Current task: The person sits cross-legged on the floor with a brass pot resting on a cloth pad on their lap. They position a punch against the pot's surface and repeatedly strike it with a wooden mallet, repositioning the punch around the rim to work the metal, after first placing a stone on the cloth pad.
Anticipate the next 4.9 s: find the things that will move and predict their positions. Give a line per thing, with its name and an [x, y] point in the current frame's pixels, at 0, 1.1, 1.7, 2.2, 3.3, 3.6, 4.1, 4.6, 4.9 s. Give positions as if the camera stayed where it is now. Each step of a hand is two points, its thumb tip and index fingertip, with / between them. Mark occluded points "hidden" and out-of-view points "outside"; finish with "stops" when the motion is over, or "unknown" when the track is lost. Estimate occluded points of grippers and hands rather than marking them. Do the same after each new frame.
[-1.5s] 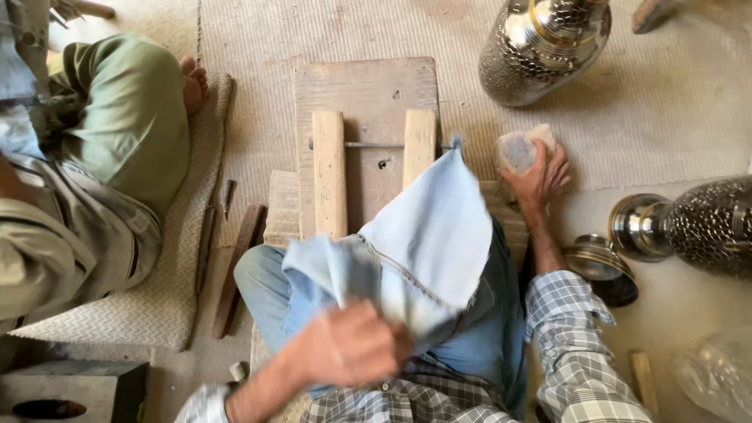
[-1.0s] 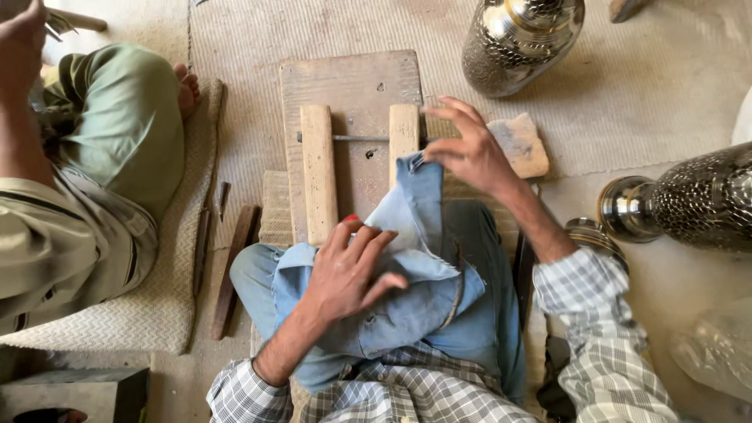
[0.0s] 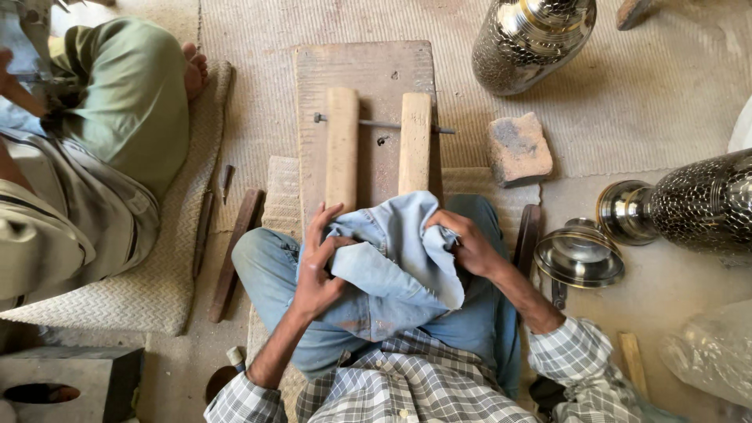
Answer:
light blue denim cloth: [394, 261] [427, 311] [433, 334] [428, 363] [430, 350] [406, 340] [395, 251] [411, 185] [390, 208]
stone block: [519, 149] [518, 149] [467, 191] [372, 205] [374, 232] [370, 236] hidden hidden hidden
left hand: [352, 269]/[355, 244] [418, 399]/[445, 352] [444, 412]/[466, 403] outside outside/[443, 420] [405, 348]/[385, 300] [343, 139]/[346, 118] [316, 63]/[293, 18] [322, 138]/[308, 99]
right hand: [434, 241]/[425, 229] [477, 141]/[516, 93] [464, 201]/[479, 118] [346, 208]/[372, 129] [417, 278]/[405, 298] [456, 290]/[410, 280] [468, 321]/[461, 302] unknown

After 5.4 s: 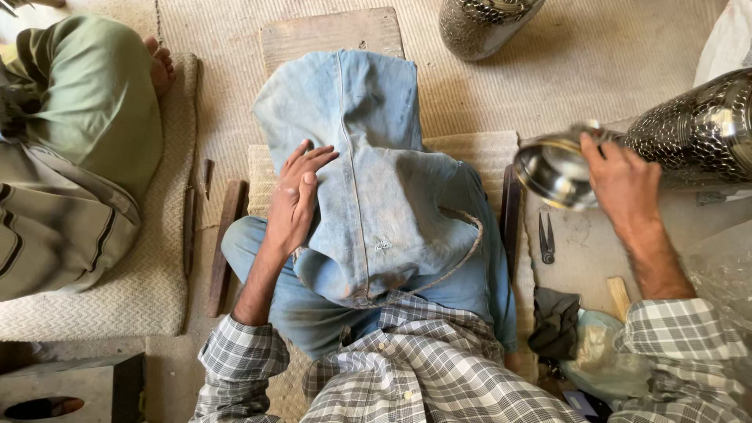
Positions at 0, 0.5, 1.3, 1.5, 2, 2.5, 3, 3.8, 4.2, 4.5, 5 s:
light blue denim cloth: [362, 176] [362, 176] [362, 176] [362, 176] [362, 176] [362, 176] [362, 176] [365, 257] [359, 269] stops
shiny brass pot: [562, 168] [354, 136] [347, 177] [359, 175] [361, 174] [363, 175] [357, 185] stops
left hand: [311, 169]/[334, 154] [296, 176]/[305, 127] [308, 176]/[310, 138] [319, 168]/[323, 133] [314, 161]/[328, 131] [309, 167]/[324, 138] [297, 209]/[298, 169] [373, 297]/[332, 257] [367, 306]/[325, 262] [350, 316]/[316, 296] [393, 304]/[394, 290]
right hand: [585, 144]/[576, 125] [400, 152]/[384, 152] [393, 207]/[391, 138] [402, 207]/[405, 143] [410, 204]/[405, 145] [408, 202]/[405, 143] [432, 207]/[431, 144] [402, 292]/[425, 246] [394, 304]/[416, 251] [456, 286]/[471, 249] [445, 289]/[450, 275]

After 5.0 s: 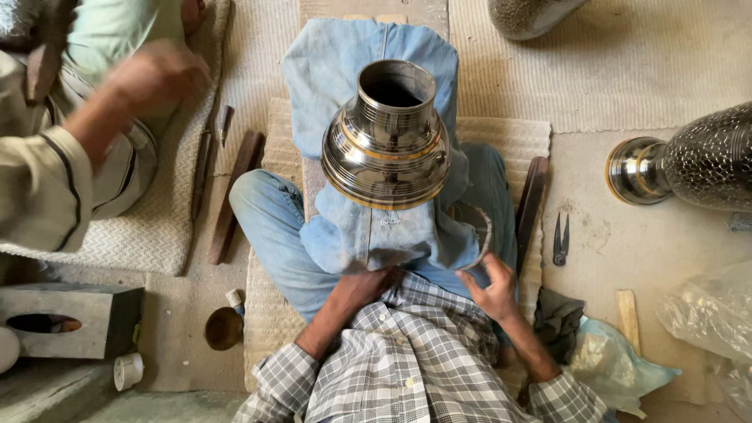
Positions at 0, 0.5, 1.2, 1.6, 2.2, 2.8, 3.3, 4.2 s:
braided rope: [486, 235] [467, 261] [379, 119] [328, 118] [282, 163] [438, 87] [444, 86] [430, 98]
left hand: [402, 274]/[404, 261] [386, 303]/[391, 292] [266, 123]/[273, 129] [299, 149]/[293, 148] [269, 140]/[270, 153] [386, 93]/[378, 87] [387, 94]/[382, 88] [384, 101]/[383, 91]
right hand: [458, 268]/[465, 255] [480, 265]/[490, 242] [499, 154]/[504, 154] [500, 172]/[500, 174] [508, 141]/[506, 146] [507, 138]/[506, 129] [562, 125]/[556, 117] [491, 192]/[490, 182]

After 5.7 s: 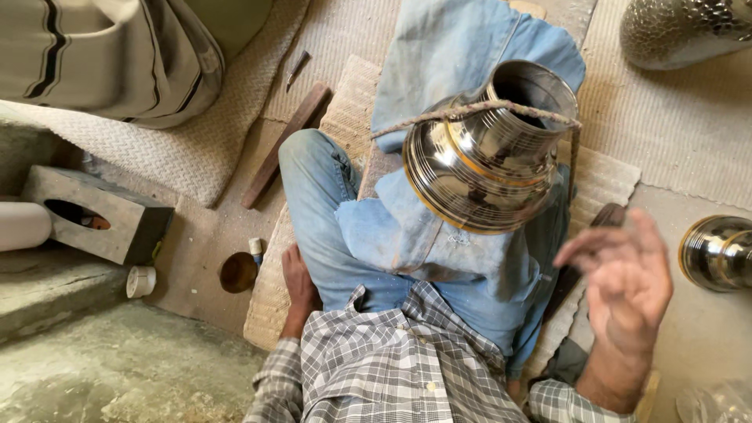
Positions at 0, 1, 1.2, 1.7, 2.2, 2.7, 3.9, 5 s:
metal punch with red band: hidden [364, 181] [419, 157] [438, 137] [474, 137] [395, 103] [358, 111] hidden
dark wooden mallet stick: [602, 226] [584, 260] [582, 261] [603, 271] [719, 231] [727, 248] [571, 219] [581, 241]
left hand: [326, 244]/[310, 223] [361, 181]/[353, 157] [435, 186]/[415, 126] [450, 165]/[436, 110] [481, 168]/[475, 122] [411, 126]/[389, 80] [346, 119]/[360, 100] [365, 110]/[371, 97]
right hand: [602, 279]/[627, 217] [541, 309]/[579, 275] [542, 309]/[583, 273] [583, 283]/[581, 284] [608, 299]/[632, 252] [592, 311]/[647, 285] [549, 274]/[553, 263] [535, 273]/[539, 264]

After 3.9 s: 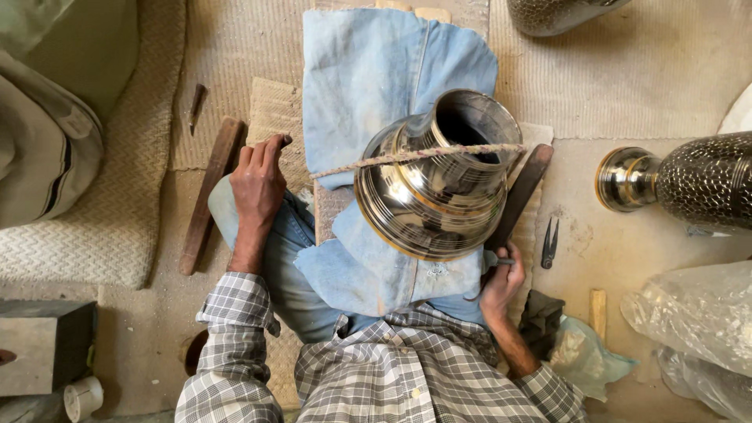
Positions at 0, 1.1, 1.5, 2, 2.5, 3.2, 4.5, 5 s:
metal punch with red band: [283, 141] hidden hidden [353, 199] [512, 256] [501, 237] [497, 242] [498, 250]
dark wooden mallet stick: [517, 202] [526, 223] [532, 224] [651, 270] stops
left hand: [272, 152]/[283, 130] [291, 141]/[294, 127] [292, 142]/[295, 127] [355, 203]/[360, 191] [383, 270]/[390, 268] [304, 175]/[309, 155] stops
right hand: [505, 247]/[505, 234] [492, 248]/[492, 236] [494, 248]/[491, 236] [530, 259]/[541, 247] [493, 260]/[525, 234] [479, 234]/[505, 241] [473, 235]/[495, 248] [471, 240]/[493, 253]

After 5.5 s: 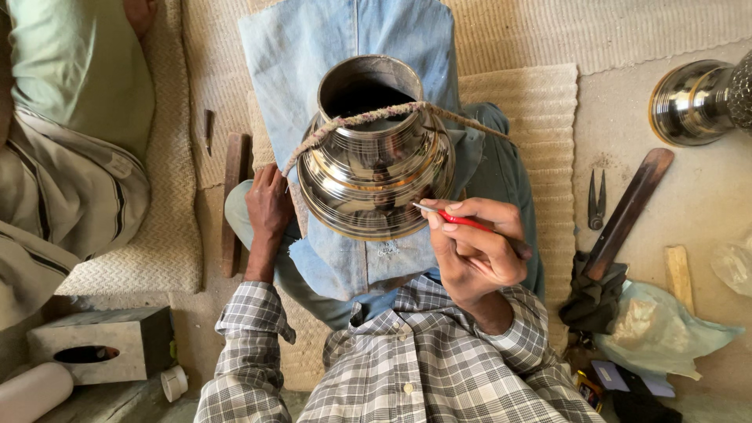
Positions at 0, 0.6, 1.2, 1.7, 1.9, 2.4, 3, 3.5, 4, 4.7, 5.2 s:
metal punch with red band: [456, 219] [459, 215] [459, 214] [459, 213] [459, 212] [455, 210] [453, 213] [452, 245] [336, 279] [342, 163] [421, 264]
dark wooden mallet stick: [629, 214] [629, 214] [629, 214] [629, 214] [629, 214] [629, 214] [629, 214] [629, 214] [629, 214] [631, 203] [618, 241]
left hand: [293, 173]/[289, 158] [294, 174]/[290, 157] [294, 174]/[290, 158] [294, 172]/[290, 157] [295, 171]/[291, 157] [287, 170]/[285, 152] [282, 189]/[275, 181] [301, 237]/[306, 229] [365, 281]/[367, 258] [377, 189]/[359, 145] [422, 296]/[427, 279]
right hand: [429, 214]/[447, 222] [434, 209]/[450, 219] [435, 209]/[450, 218] [437, 207]/[451, 217] [437, 208]/[452, 218] [434, 209]/[451, 217] [433, 210]/[450, 212] [435, 248]/[445, 243] [501, 237]/[530, 226] [586, 223]/[628, 205] [429, 276]/[423, 252]

